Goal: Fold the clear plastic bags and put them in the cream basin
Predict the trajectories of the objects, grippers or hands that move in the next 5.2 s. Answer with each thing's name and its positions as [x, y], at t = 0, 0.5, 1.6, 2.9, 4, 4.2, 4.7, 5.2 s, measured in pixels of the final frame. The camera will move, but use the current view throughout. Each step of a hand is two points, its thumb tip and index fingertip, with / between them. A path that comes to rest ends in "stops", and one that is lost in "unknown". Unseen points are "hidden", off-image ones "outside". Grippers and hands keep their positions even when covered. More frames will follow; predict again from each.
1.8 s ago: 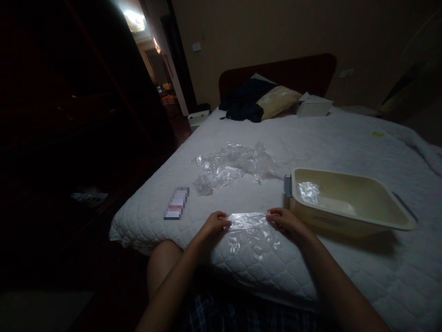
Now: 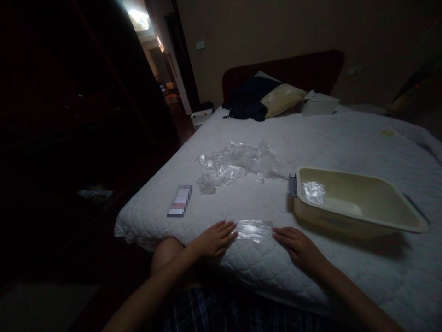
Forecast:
clear plastic bag: [253, 231] [255, 229] [252, 231] [249, 233] [253, 226] [253, 224] [254, 216] [251, 213]
left hand: [227, 248]/[239, 235] [229, 250]/[238, 236] [225, 249]/[235, 236] [231, 237]/[238, 231] [244, 228]/[246, 227] [244, 227]/[246, 227] [248, 223]/[246, 226] [248, 220]/[246, 215]
right hand: [288, 245]/[272, 237] [246, 251]/[239, 229] [276, 250]/[269, 228] [263, 241]/[256, 240] [262, 232]/[258, 233] [261, 235]/[258, 230] [264, 230]/[263, 216] [260, 223]/[253, 215]

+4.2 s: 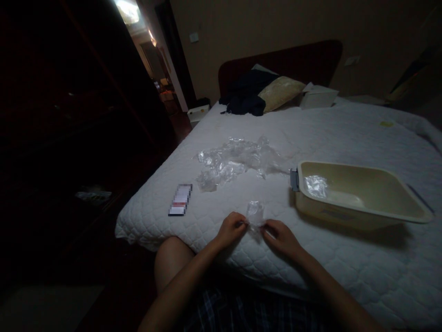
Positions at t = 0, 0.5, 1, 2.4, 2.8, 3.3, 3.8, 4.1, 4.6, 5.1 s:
clear plastic bag: [256, 219] [256, 212] [253, 209] [264, 221] [275, 223] [333, 202] [393, 167] [336, 175] [317, 181] [311, 183]
left hand: [246, 223]/[248, 223] [250, 219]/[248, 222] [250, 216]/[248, 211] [255, 216]/[254, 218] [264, 217]/[262, 218] [255, 202]/[258, 204] [250, 203]/[253, 204] stops
right hand: [264, 230]/[260, 225] [267, 225]/[265, 212] [262, 219]/[254, 211] [273, 213]/[271, 204] [278, 214]/[276, 208] [338, 194]/[333, 189] [400, 161]/[400, 158] [344, 169]/[341, 168] [319, 180]/[320, 173] [315, 182]/[313, 174]

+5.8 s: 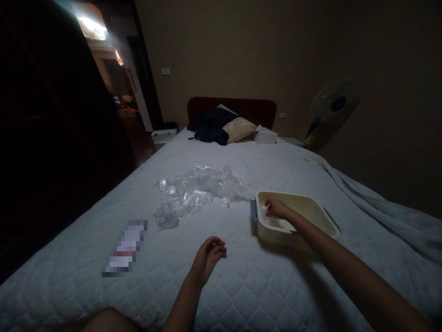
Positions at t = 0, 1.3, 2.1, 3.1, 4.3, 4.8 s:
clear plastic bag: hidden [227, 191] [219, 193] [220, 237] [231, 244] [223, 246]
left hand: [214, 239]/[218, 240] [212, 240]/[218, 242] [211, 238]/[218, 240] [208, 237]/[214, 233] [225, 247]/[221, 236] [211, 236]/[211, 241]
right hand: [268, 215]/[264, 206] [244, 198]/[241, 194] [229, 184]/[228, 186] [238, 235]/[236, 229] [245, 228]/[241, 233] [235, 237]/[234, 227]

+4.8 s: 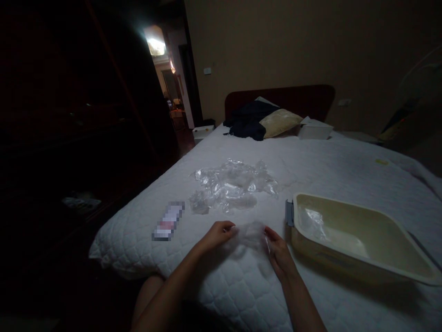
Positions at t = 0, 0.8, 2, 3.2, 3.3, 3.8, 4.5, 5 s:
clear plastic bag: [250, 243] [245, 247] [248, 255] [244, 256] [248, 256] [250, 256] [250, 261] [245, 260]
left hand: [238, 230]/[237, 235] [230, 215]/[229, 223] [220, 225]/[231, 234] [225, 255]/[227, 245] [241, 262]/[243, 244] [251, 261]/[249, 240] [228, 238]/[231, 232] [206, 251]/[213, 249]
right hand: [263, 237]/[264, 227] [261, 243]/[263, 234] [266, 232]/[266, 229] [266, 230]/[265, 225] [268, 232]/[267, 226] [277, 272]/[275, 256] [291, 276]/[293, 270] [284, 276]/[289, 281]

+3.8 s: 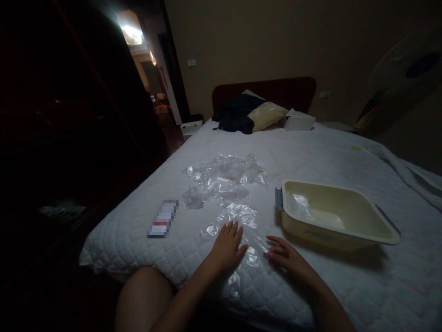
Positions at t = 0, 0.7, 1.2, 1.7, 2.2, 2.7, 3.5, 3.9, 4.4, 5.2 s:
clear plastic bag: [245, 242] [246, 246] [241, 246] [246, 241] [243, 243] [245, 239] [237, 245] [236, 250] [249, 250] [249, 251]
left hand: [246, 246]/[243, 228] [223, 228]/[226, 223] [203, 242]/[210, 239] [205, 241]/[208, 242] [203, 244]/[210, 235] [214, 236]/[219, 232] [220, 234]/[221, 231] [220, 233]/[219, 237] [245, 251]/[245, 249] [289, 273]/[289, 270]
right hand: [270, 252]/[268, 239] [282, 255]/[283, 249] [276, 255]/[280, 259] [215, 246]/[210, 244] [213, 246]/[210, 248] [223, 237]/[224, 237] [228, 231]/[229, 228] [240, 227]/[240, 227] [289, 236]/[288, 234] [304, 242]/[300, 238]

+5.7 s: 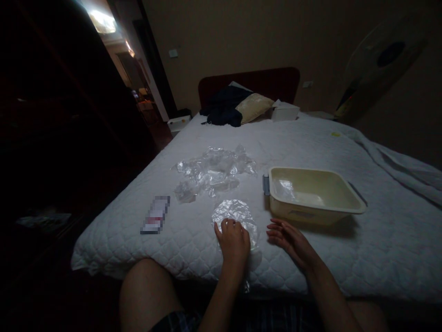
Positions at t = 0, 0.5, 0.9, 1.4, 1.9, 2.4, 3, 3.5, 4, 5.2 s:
clear plastic bag: [240, 235] [239, 234] [237, 234] [235, 235] [235, 236] [236, 243] [236, 243] [235, 242] stops
left hand: [241, 229]/[243, 228] [234, 230]/[234, 224] [223, 222]/[223, 215] [211, 210]/[211, 213] [214, 212]/[214, 212] [214, 213]/[213, 212] [213, 213]/[215, 212] [205, 208]/[206, 204] [209, 208]/[213, 211] [212, 215]/[211, 215]
right hand: [281, 224]/[274, 221] [267, 226]/[260, 226] [268, 221]/[262, 220] [247, 207]/[249, 208] [248, 211]/[248, 209] [248, 211]/[249, 209] [249, 213]/[249, 213] [250, 207]/[249, 205] [243, 207]/[242, 208] [247, 215]/[249, 216]

